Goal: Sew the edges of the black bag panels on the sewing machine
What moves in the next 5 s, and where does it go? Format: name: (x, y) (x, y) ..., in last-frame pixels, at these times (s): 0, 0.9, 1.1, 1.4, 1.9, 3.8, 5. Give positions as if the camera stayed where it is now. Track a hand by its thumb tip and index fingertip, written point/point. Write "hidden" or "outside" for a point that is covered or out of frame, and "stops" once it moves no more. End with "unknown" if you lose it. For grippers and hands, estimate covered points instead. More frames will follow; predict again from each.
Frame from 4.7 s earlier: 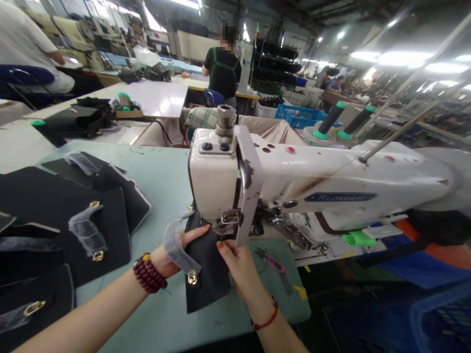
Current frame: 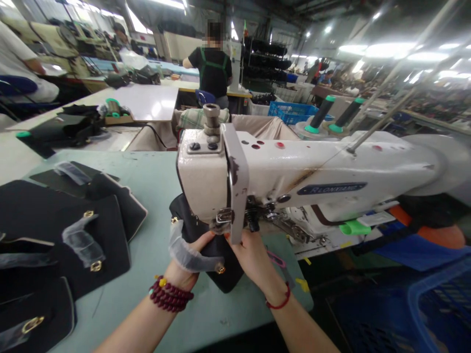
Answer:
black bag panel with plastic-wrapped handle: (207, 247) (206, 254) (204, 250) (194, 251) (197, 251) (196, 253) (190, 235)
left hand: (218, 231)/(209, 216) (206, 223)/(211, 215) (208, 220)/(211, 207) (172, 235)/(187, 230) (212, 263)/(214, 262) (215, 265)/(211, 286) unknown
right hand: (228, 233)/(226, 245) (222, 238)/(219, 251) (220, 237)/(217, 254) (220, 249)/(217, 263) (223, 261)/(218, 275) (225, 260)/(225, 272) (218, 233)/(218, 249)

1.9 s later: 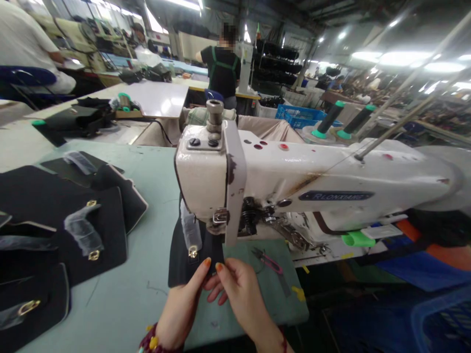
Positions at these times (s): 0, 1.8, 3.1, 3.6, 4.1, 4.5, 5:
black bag panel with plastic-wrapped handle: (193, 249) (191, 251) (186, 232) (185, 228) (185, 224) (183, 225) (181, 233)
left hand: (207, 263)/(208, 263) (210, 265)/(204, 286) unknown
right hand: (218, 262)/(212, 276) (220, 261)/(220, 274) (215, 232)/(214, 250) (213, 239)/(209, 255) (202, 255)/(199, 269) (202, 258)/(200, 274) (214, 253)/(215, 270)

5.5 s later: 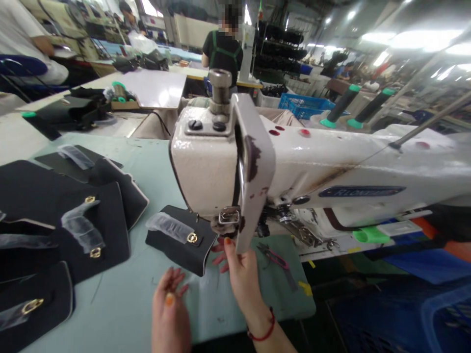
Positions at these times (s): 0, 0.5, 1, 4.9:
black bag panel with plastic-wrapped handle: (181, 238) (179, 242) (172, 252) (163, 241)
right hand: (226, 238)/(218, 251) (217, 233)/(215, 253) (222, 232)/(219, 248) (223, 237)/(220, 251)

